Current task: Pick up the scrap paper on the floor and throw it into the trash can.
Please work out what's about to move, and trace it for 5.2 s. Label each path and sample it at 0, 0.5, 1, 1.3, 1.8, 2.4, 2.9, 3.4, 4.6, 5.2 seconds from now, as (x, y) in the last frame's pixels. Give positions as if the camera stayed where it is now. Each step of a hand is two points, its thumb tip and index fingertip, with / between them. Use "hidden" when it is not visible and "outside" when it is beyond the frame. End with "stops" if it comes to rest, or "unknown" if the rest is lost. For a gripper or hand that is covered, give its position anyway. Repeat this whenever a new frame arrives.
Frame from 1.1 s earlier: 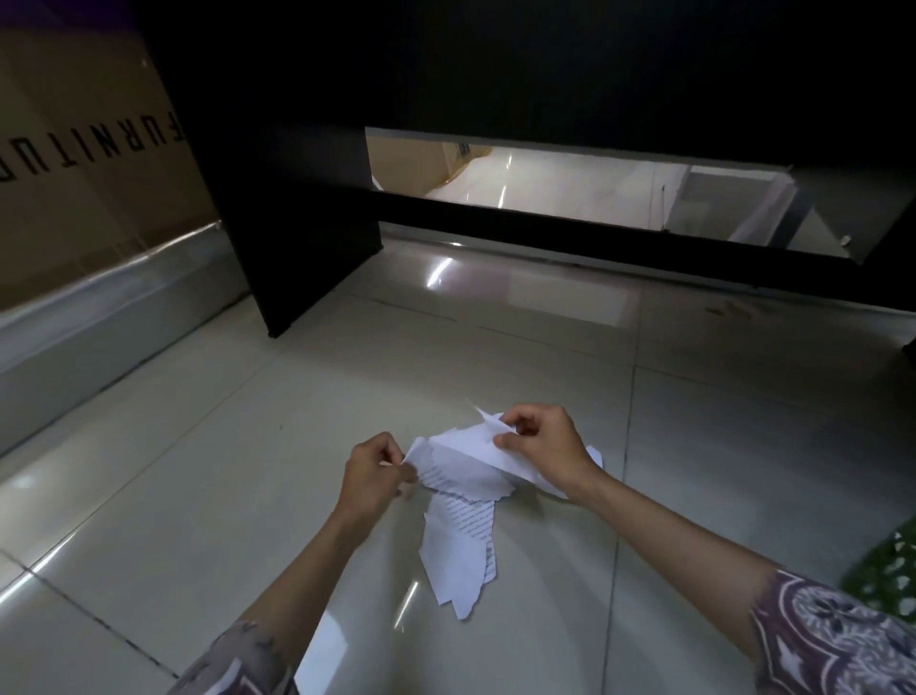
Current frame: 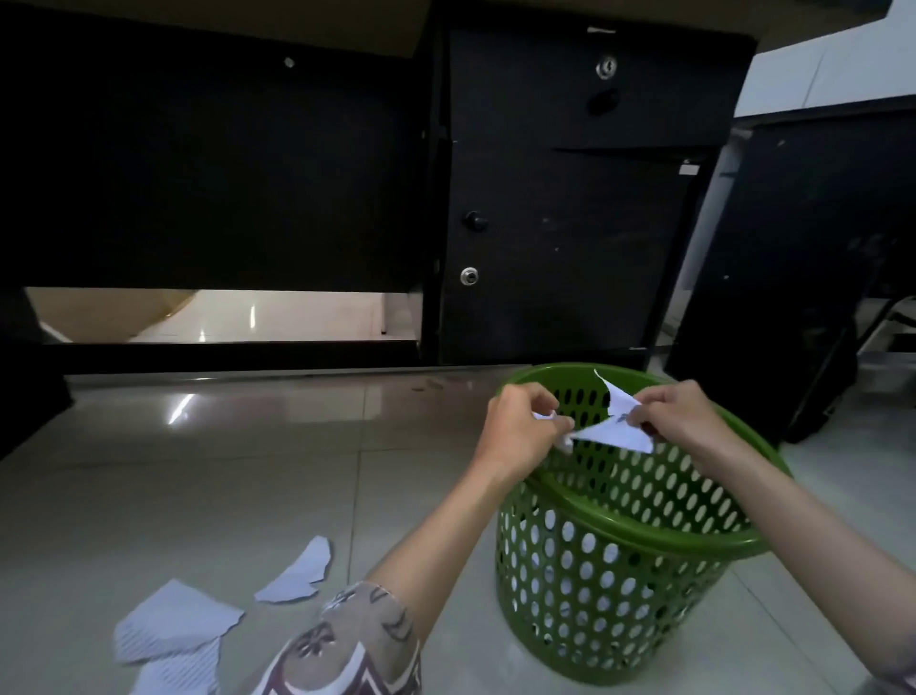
curved blank paper scrap: (299, 575) (299, 575) (299, 575) (299, 575) (285, 576) (297, 587) (248, 578) (184, 635) (247, 563) (393, 426)
angular paper scrap with printed edge: (175, 620) (175, 620) (175, 620) (175, 620) (175, 620) (175, 620) (175, 620) (155, 617) (203, 550) (357, 392)
long printed paper scrap: (189, 671) (189, 671) (189, 671) (189, 671) (189, 671) (189, 671) (189, 671) (189, 671) (139, 661) (293, 434)
jagged blank paper scrap: (155, 684) (155, 684) (155, 684) (155, 684) outside outside outside outside (94, 676) (234, 470)
left hand: (570, 414)/(561, 408) (438, 412)/(435, 405) (258, 547)/(251, 534) (185, 689)/(180, 649) outside/(176, 687) outside/(183, 690) outside outside (123, 682)/(119, 662) (264, 455)/(273, 450)
right hand: (634, 422)/(629, 428) (537, 377)/(533, 371) (349, 468)/(345, 462) (322, 522)/(316, 517) (306, 560)/(298, 550) (303, 581)/(295, 561) (242, 574)/(247, 570) (205, 614)/(197, 613) (241, 548)/(253, 553) (399, 406)/(387, 415)

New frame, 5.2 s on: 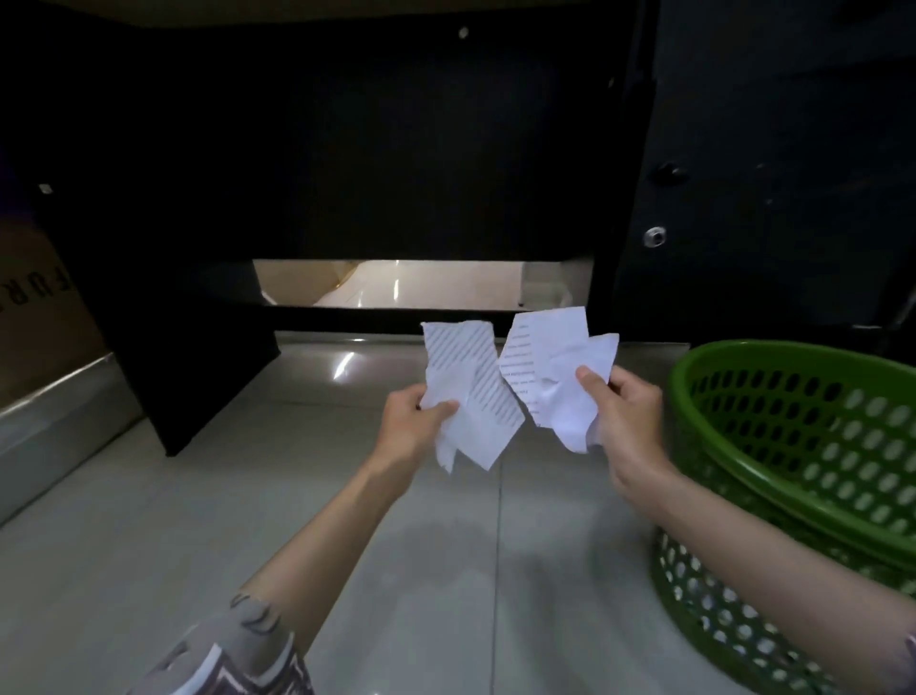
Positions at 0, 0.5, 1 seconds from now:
curved blank paper scrap: (580, 387) (887, 365) outside
angular paper scrap with printed edge: (541, 351) (817, 310) (863, 392)
long printed paper scrap: (477, 387) (711, 328) (781, 442)
jagged blank paper scrap: (451, 408) (699, 350) (818, 458)
left hand: (450, 403)/(458, 400) (686, 346)/(705, 347) (777, 390)/(764, 376)
right hand: (579, 369)/(569, 377) (880, 341)/(877, 328) outside

